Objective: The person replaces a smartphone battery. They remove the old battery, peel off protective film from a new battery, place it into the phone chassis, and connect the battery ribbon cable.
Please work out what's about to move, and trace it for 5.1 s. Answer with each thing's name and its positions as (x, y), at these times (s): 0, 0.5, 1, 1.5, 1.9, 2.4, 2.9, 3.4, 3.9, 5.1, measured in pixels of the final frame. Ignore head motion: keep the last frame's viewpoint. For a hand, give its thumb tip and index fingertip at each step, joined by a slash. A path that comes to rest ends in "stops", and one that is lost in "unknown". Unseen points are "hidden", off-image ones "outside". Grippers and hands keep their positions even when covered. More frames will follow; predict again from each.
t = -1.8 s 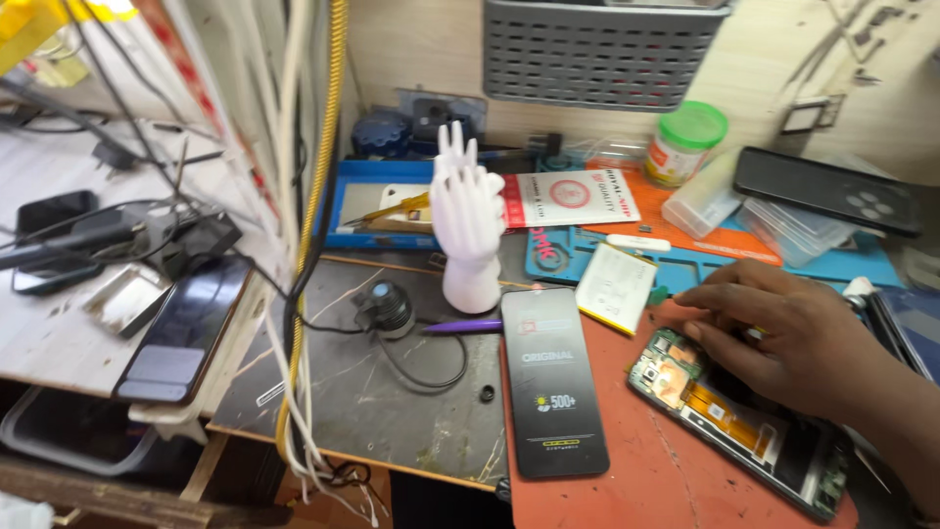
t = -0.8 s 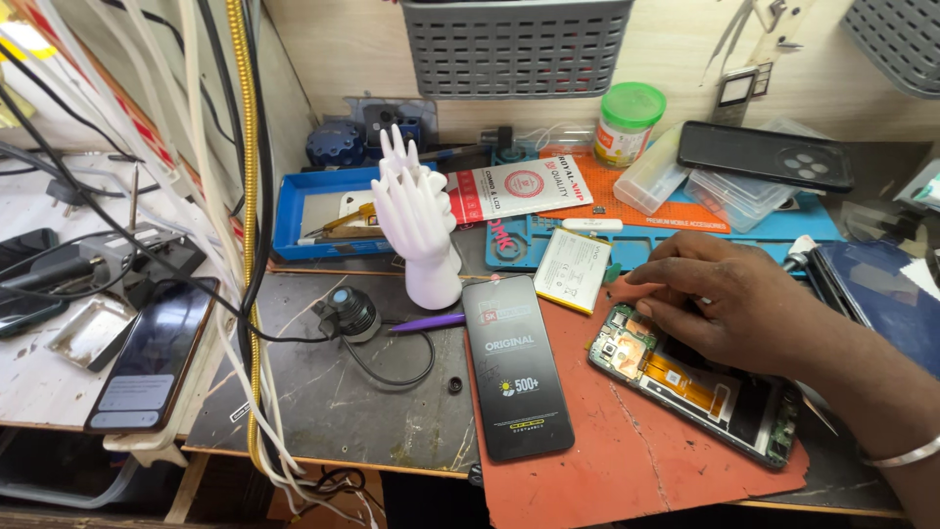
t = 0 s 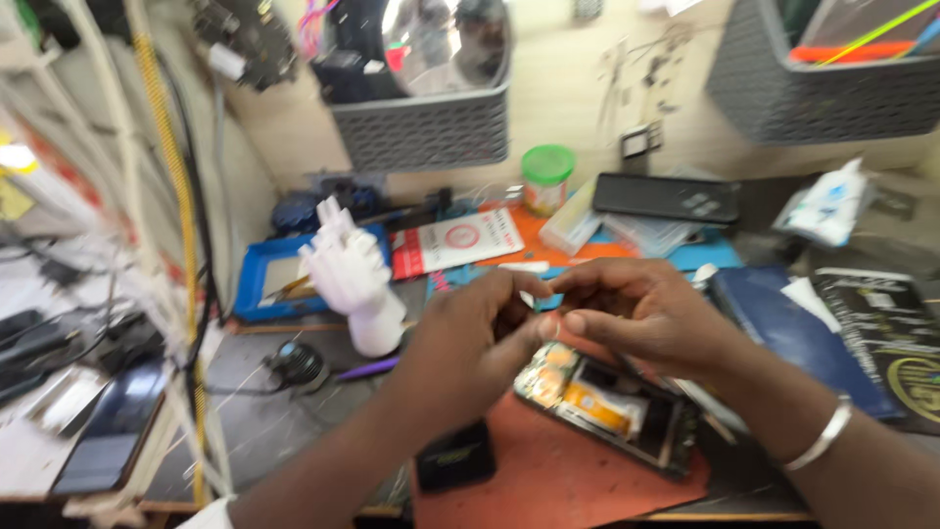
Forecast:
small piece of translucent film: hidden (568, 296) (584, 273) (560, 301) (562, 322) (564, 302) (545, 274) (551, 281) (555, 289) (547, 284)
left hand: (538, 332)/(529, 310) (566, 297)/(556, 261) (522, 271)/(516, 253) (553, 301)/(540, 304) (545, 303)/(540, 321) (548, 305)/(540, 305) (536, 279)/(537, 289) (546, 288)/(548, 293) (545, 293)/(549, 280) (531, 282)/(533, 284)
right hand: (572, 323)/(551, 291) (582, 304)/(564, 269) (600, 274)/(593, 242) (575, 303)/(566, 265) (576, 316)/(561, 279) (585, 299)/(569, 261) (553, 304)/(562, 281) (553, 303)/(558, 280) (561, 304)/(565, 294) (567, 305)/(574, 282)

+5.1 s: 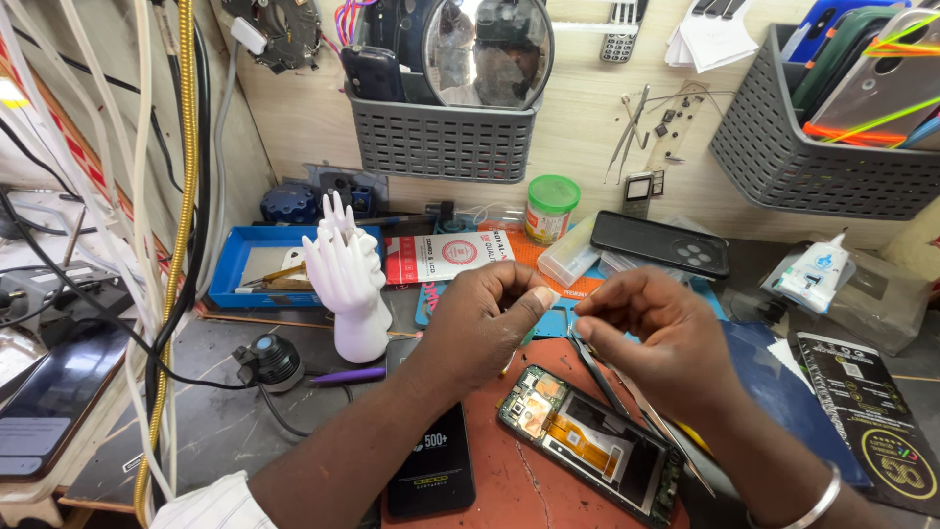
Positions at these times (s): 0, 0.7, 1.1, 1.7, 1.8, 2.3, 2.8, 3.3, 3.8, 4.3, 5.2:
small piece of translucent film: (566, 304) (562, 310) (556, 309) (559, 308) (558, 308) (560, 310) (555, 322) (554, 324) (567, 309) (564, 323) (562, 312)
left hand: (551, 300)/(549, 302) (553, 310)/(556, 321) (548, 311)/(548, 323) (553, 309)/(553, 321) (552, 309)/(553, 321) (551, 309)/(554, 323) (547, 312)/(546, 325) (546, 321)/(542, 332) (559, 311)/(551, 303) (559, 316)/(553, 305) (551, 318)/(544, 309)
right hand: (583, 328)/(592, 307) (570, 327)/(573, 311) (568, 330)/(571, 310) (562, 329)/(568, 313) (563, 329)/(569, 316) (565, 327)/(571, 314) (562, 327)/(563, 310) (564, 328)/(564, 316) (582, 321)/(585, 311) (577, 325)/(568, 312) (577, 315)/(562, 316)

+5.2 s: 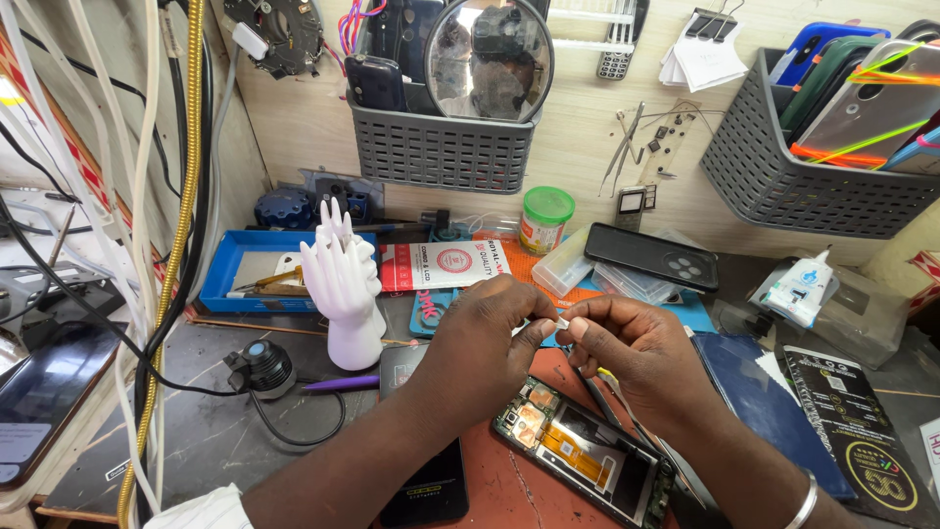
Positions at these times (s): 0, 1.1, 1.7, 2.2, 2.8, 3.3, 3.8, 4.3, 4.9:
small piece of translucent film: (561, 323) (575, 328) (574, 333) (562, 328) (581, 318) (579, 334) (571, 333) (570, 337) (561, 324)
left hand: (551, 328)/(544, 320) (539, 311)/(531, 313) (566, 345)/(574, 315) (558, 329)/(540, 310) (553, 336)/(557, 303) (562, 344)/(582, 326) (569, 331)/(562, 321) (567, 339)/(562, 328) (551, 326)/(538, 291)
right hand: (576, 326)/(560, 327) (580, 319)/(576, 331) (587, 316)/(574, 325) (574, 336)/(567, 310) (588, 324)/(587, 330) (591, 327)/(582, 334) (586, 331)/(573, 330) (580, 341)/(573, 344) (579, 330)/(569, 322)

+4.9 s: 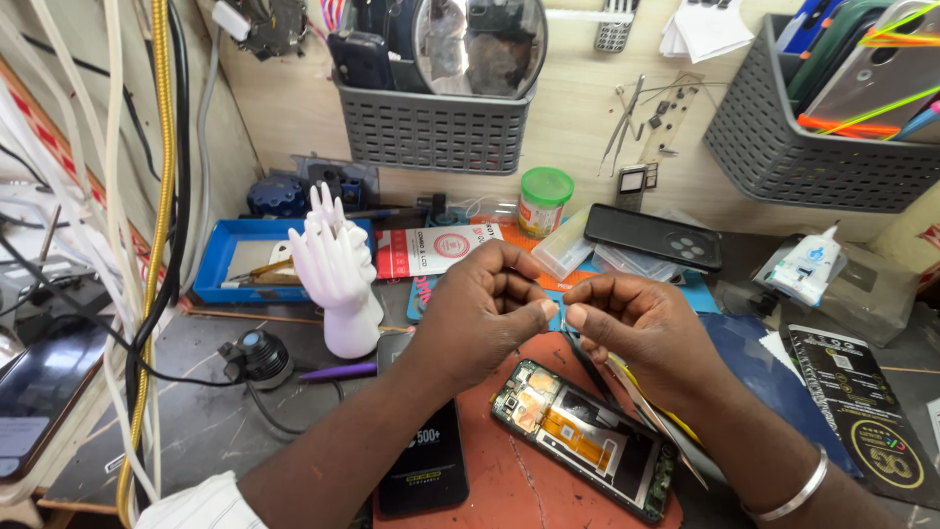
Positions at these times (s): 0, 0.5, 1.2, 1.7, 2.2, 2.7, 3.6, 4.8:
opened smartphone chassis: (583, 438) (583, 438) (583, 438) (576, 433) (566, 433) (567, 434) (561, 440) (561, 440)
small piece of translucent film: (560, 309) (558, 313) (496, 262) (491, 272) (494, 273) hidden hidden hidden
left hand: (549, 311)/(535, 275) (551, 311)/(538, 284) (499, 267)/(477, 246) (489, 271)/(470, 246) (491, 277)/(473, 248) (493, 357)/(478, 332) (486, 382)/(480, 363) (499, 285)/(502, 235)
right hand: (578, 314)/(568, 307) (572, 311)/(564, 307) (555, 323)/(553, 328) (492, 373)/(488, 361) (481, 376)/(487, 363) (497, 368)/(503, 357) (509, 357)/(509, 349) (826, 264)/(841, 249)

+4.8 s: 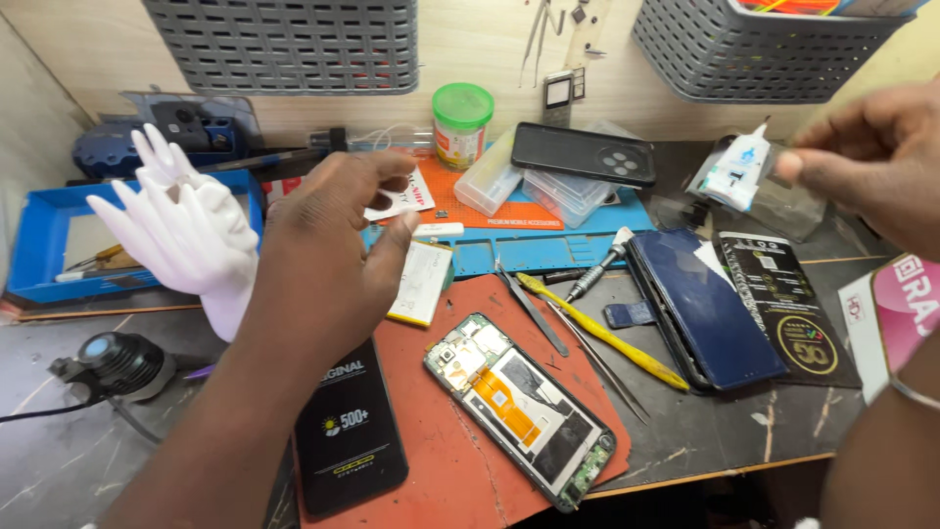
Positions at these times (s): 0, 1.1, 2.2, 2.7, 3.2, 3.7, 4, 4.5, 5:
opened smartphone chassis: (519, 410) (519, 410) (519, 410) (514, 402) (511, 406) (511, 408) (523, 409) (534, 413) (540, 417)
white battery with yellow edges: (420, 282) (443, 225) (442, 273) (418, 274) stops
left hand: (423, 238)/(419, 176) (422, 210)/(419, 204) (462, 303)/(457, 266) (507, 355)/(510, 349) (509, 357)/(515, 346) (511, 357)/(516, 348) (517, 358)/(520, 342) (515, 351)/(529, 328) (507, 364)/(528, 357)
right hand: (779, 168)/(792, 151) (525, 306)/(526, 287) (528, 347)/(540, 340) (609, 421)/(585, 400) (590, 488)/(561, 472) (592, 520)/(566, 502) (631, 452)/(627, 430) (692, 435)/(696, 424) (663, 463)/(674, 449)

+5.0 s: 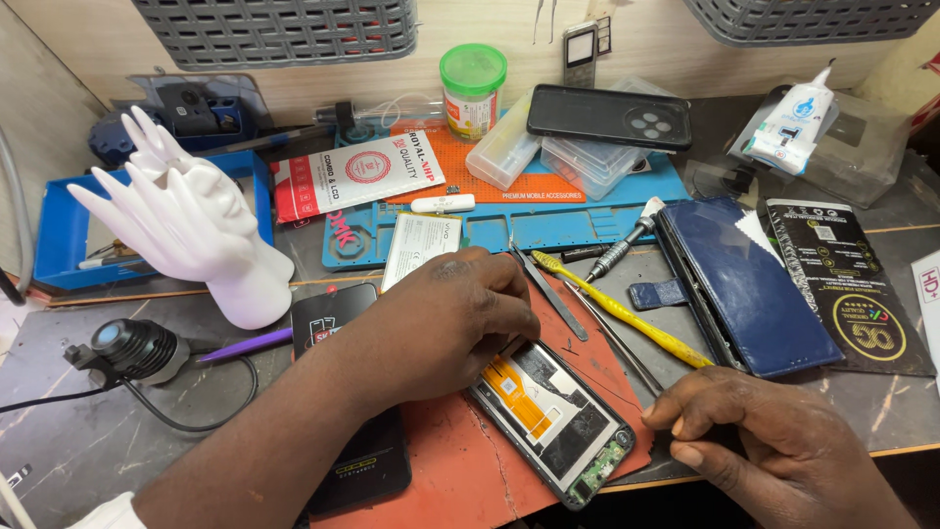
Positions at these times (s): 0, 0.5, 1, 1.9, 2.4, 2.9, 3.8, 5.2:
opened smartphone chassis: (539, 411) (554, 415) (571, 427) (622, 301) (542, 273) (536, 299) (539, 307) (543, 317)
left hand: (508, 351)/(530, 344) (540, 402)/(564, 387) (550, 422)/(597, 410) (617, 374)/(594, 262) (495, 222)/(508, 218) (494, 209)/(512, 225) (504, 226)/(509, 225) (517, 221)/(522, 203)
right hand: (682, 457)/(694, 442) (675, 478)/(681, 467) (675, 520)/(678, 491) (674, 383)/(661, 310) (574, 208)/(554, 179) (572, 233)/(545, 198) (582, 224)/(582, 185) (575, 245)/(590, 223)

